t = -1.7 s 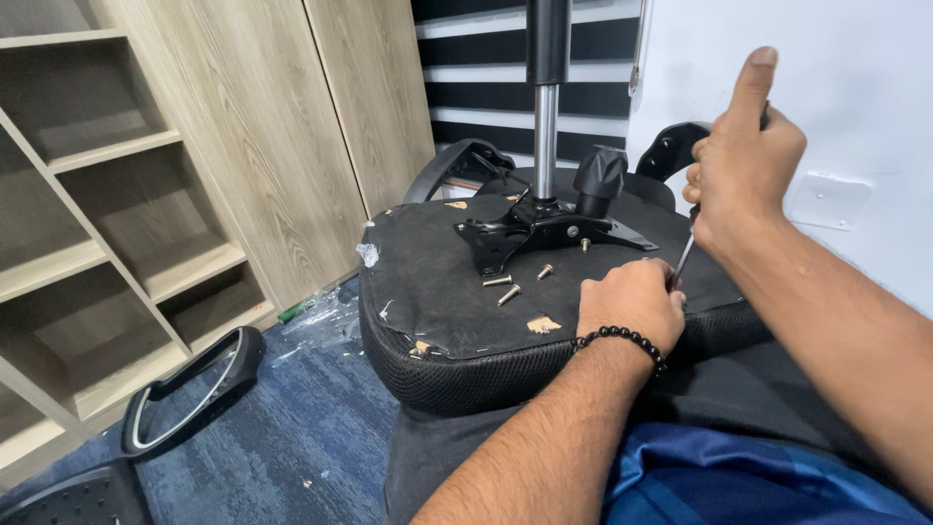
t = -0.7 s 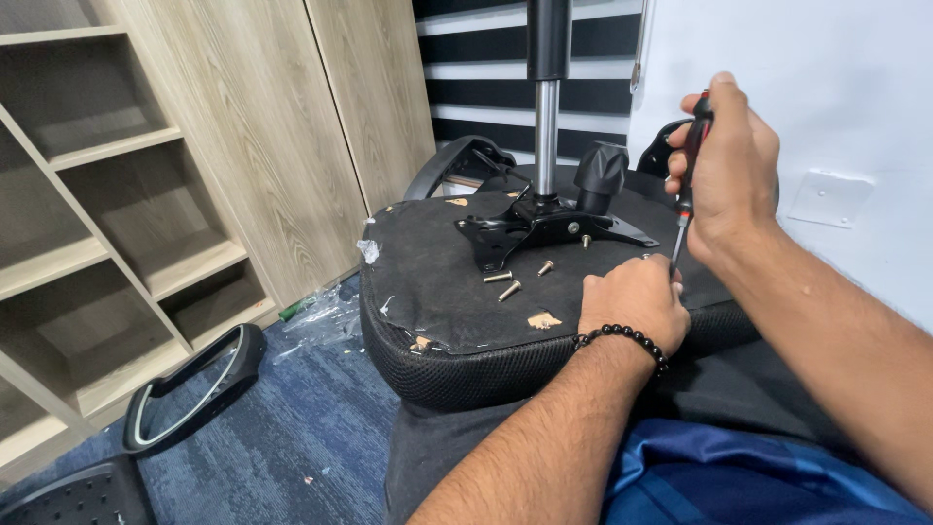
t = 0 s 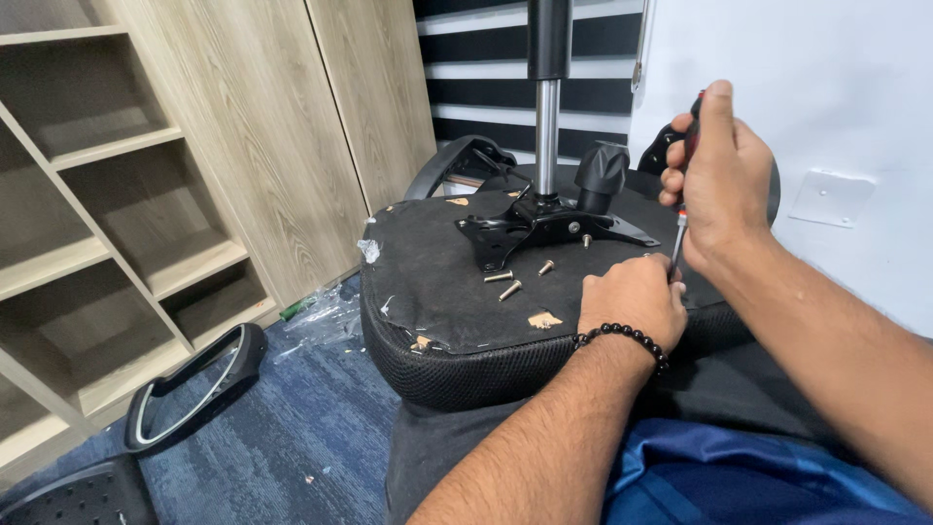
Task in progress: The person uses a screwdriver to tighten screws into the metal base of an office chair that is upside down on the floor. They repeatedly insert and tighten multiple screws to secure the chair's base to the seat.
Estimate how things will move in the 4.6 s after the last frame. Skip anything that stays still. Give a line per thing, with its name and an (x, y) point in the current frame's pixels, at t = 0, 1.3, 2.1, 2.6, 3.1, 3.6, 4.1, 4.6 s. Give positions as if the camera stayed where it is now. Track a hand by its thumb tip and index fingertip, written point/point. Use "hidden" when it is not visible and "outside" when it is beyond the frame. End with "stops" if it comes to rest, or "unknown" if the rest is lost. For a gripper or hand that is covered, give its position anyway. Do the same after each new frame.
red and black screwdriver: (687, 182) (704, 149) (675, 190) (657, 181) (678, 138) (678, 190) (672, 191) (681, 192)
right hand: (725, 84)/(677, 133) (683, 92)/(680, 122) (680, 93)/(697, 111) (632, 116)/(641, 150) (645, 93)/(645, 141) (680, 106)/(662, 132) (667, 93)/(672, 136) (674, 92)/(680, 137)

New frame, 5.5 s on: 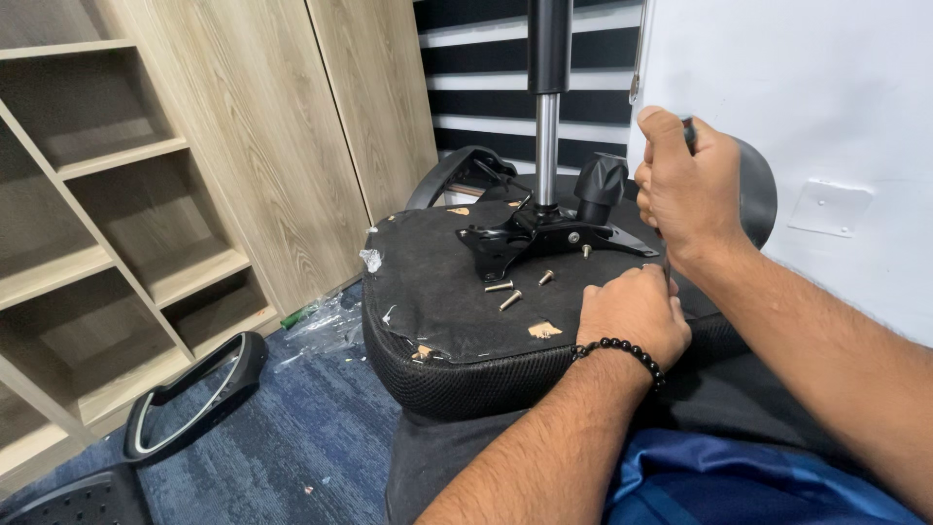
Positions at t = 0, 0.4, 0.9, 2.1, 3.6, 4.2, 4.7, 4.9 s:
red and black screwdriver: (679, 197) (674, 162) (680, 193) (699, 195) (688, 177) (629, 197) (639, 208) (639, 210)
left hand: (677, 303)/(664, 295) (676, 305)/(669, 295) (677, 304)/(663, 292) (677, 302)/(659, 293) (661, 282)/(650, 276) (592, 297)/(572, 285) (567, 322)/(516, 282) (550, 317)/(536, 307)
right hand: (644, 112)/(665, 167) (635, 121)/(648, 173) (663, 102)/(650, 151) (725, 87)/(713, 145) (734, 101)/(687, 140) (601, 212)/(598, 192) (611, 207)/(613, 201) (615, 207)/(613, 205)

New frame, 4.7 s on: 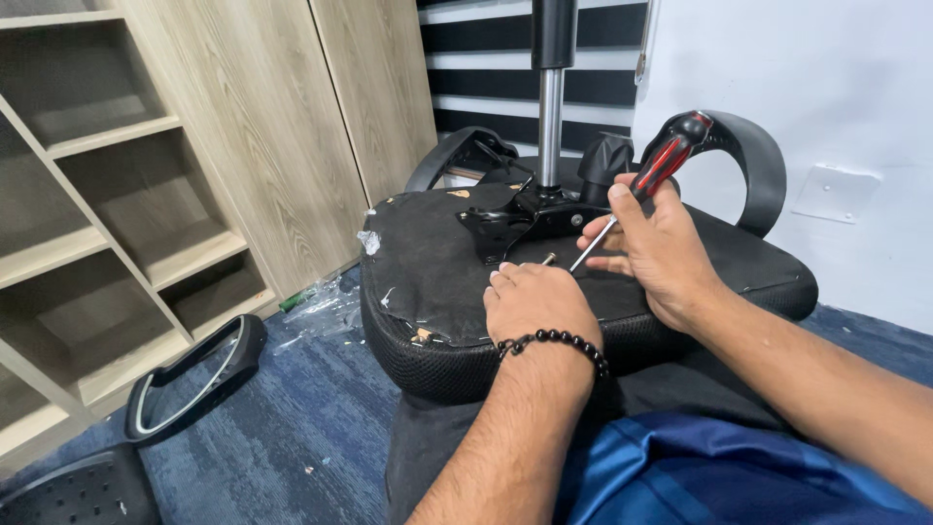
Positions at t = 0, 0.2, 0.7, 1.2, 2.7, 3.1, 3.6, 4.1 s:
red and black screwdriver: (643, 190) (643, 192) (653, 186) (653, 188) (656, 188) (651, 173) (594, 195) (632, 174)
left hand: (568, 305)/(517, 265) (551, 301)/(537, 290) (525, 248)/(513, 246) (567, 238)/(563, 243) (549, 311)/(549, 305) (555, 303)/(552, 284) (566, 300)/(551, 293) (559, 288)/(551, 291)
right hand: (615, 188)/(616, 183) (619, 188)/(616, 187) (628, 185)/(632, 176) (631, 186)/(633, 178) (635, 186)/(634, 180) (632, 173)/(622, 160) (570, 211)/(563, 177) (604, 189)/(597, 150)

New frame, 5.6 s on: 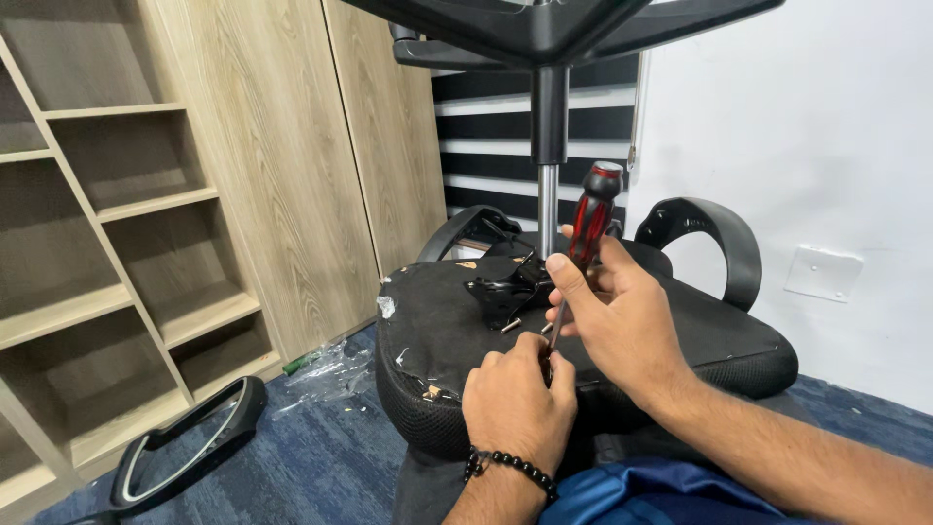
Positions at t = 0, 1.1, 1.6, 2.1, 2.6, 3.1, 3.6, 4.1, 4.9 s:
red and black screwdriver: (582, 251) (570, 244) (566, 241) (548, 245) (546, 250) (575, 245) (555, 248) (585, 255) (555, 249)
right hand: (553, 264)/(558, 231) (569, 265)/(543, 278) (550, 293)/(532, 302) (550, 305)/(533, 299) (546, 311)/(539, 308) (556, 303)/(538, 305) (548, 310)/(540, 311) (563, 308)/(540, 321) (545, 313)/(546, 321)

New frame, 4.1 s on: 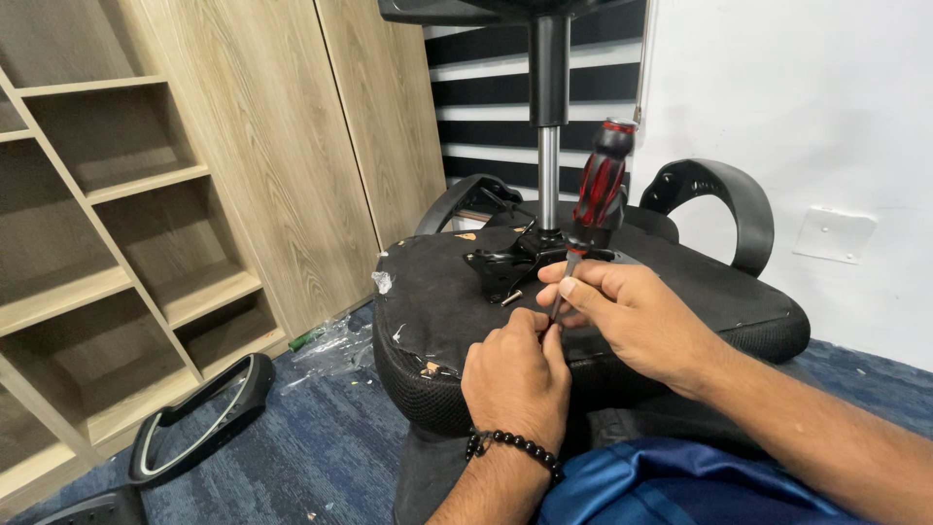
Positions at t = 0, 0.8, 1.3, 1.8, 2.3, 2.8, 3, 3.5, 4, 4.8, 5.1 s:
red and black screwdriver: (588, 223) (556, 218) (596, 222) (576, 225) (608, 228) (586, 222) (586, 222) (589, 223) (582, 224) stops
right hand: (565, 280)/(541, 294) (546, 285)/(548, 294) (568, 283)/(544, 276) (555, 286)/(550, 295) (564, 287)/(550, 280) (563, 290)/(545, 286) (562, 290)/(545, 288) (567, 283)/(551, 287) (565, 288)/(546, 277) (551, 286)/(549, 292) (562, 281)/(545, 279)

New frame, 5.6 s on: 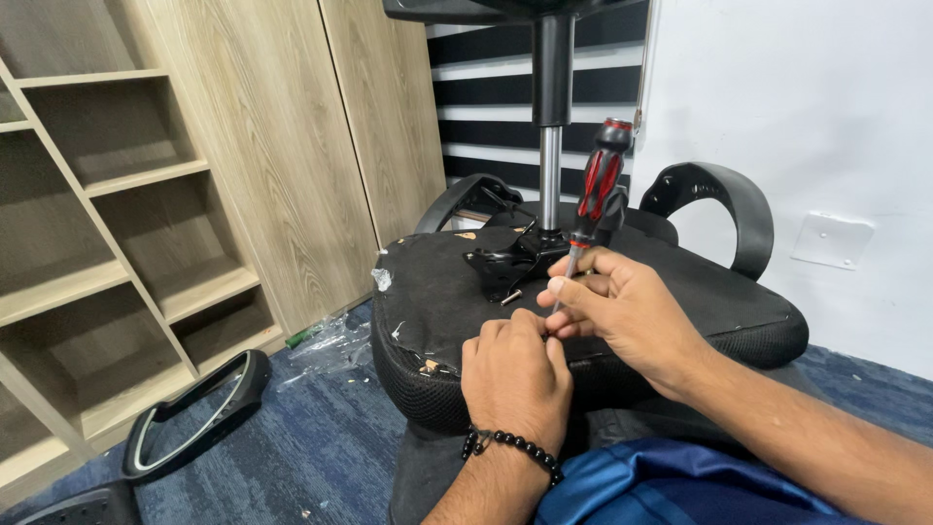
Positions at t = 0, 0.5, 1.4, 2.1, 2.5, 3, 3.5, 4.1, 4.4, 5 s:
red and black screwdriver: (588, 220) (588, 222) (601, 225) (590, 222) (593, 222) (599, 225) (591, 225) (601, 234) (552, 230) (575, 225)
right hand: (562, 282)/(552, 276) (561, 280)/(555, 288) (565, 287)/(547, 282) (557, 281)/(545, 295) (560, 279)/(553, 300) (553, 281)/(549, 295) (553, 280)/(549, 303) (567, 288)/(544, 286) (550, 292)/(535, 286) (544, 280)/(549, 286)

